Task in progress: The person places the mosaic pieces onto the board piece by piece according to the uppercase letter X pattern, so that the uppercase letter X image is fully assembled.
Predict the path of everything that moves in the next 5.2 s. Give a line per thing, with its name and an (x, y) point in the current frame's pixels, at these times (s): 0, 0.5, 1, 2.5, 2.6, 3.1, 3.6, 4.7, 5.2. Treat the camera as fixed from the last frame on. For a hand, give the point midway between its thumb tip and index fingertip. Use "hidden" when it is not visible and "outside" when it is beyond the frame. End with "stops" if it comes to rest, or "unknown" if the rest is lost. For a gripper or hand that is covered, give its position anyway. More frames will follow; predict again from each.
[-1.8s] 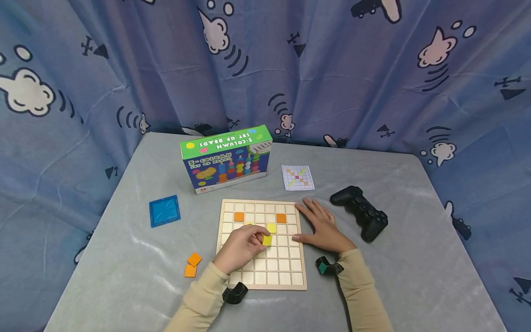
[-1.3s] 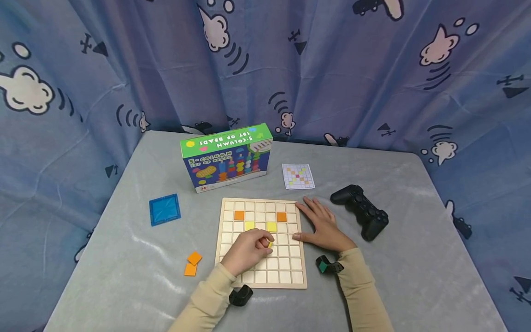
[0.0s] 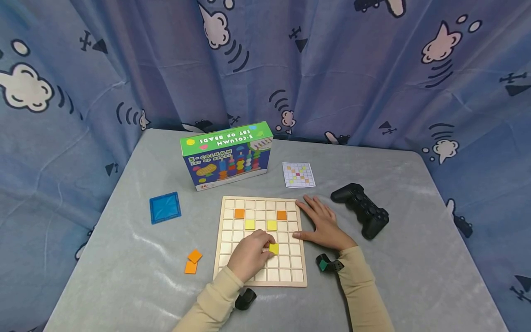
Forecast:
orange square tile: (191, 267) (191, 267) (191, 267) (188, 270) (189, 267) (220, 247) (235, 256) stops
left hand: (283, 248) (283, 248) (272, 245) (205, 267) (206, 264) (234, 247) (250, 255) stops

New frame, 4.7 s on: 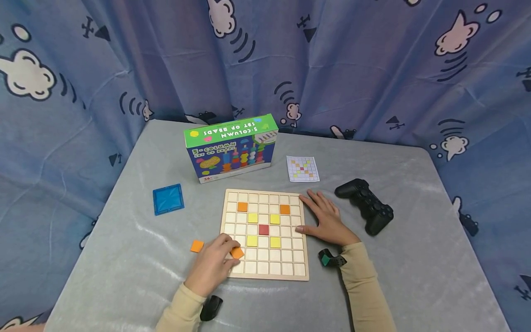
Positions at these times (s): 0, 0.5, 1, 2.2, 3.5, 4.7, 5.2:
orange square tile: (197, 246) (197, 246) (197, 246) (197, 246) (194, 249) (268, 240) (287, 250)
left hand: (250, 254) (252, 253) (251, 254) (249, 252) (205, 249) (282, 243) (300, 253)

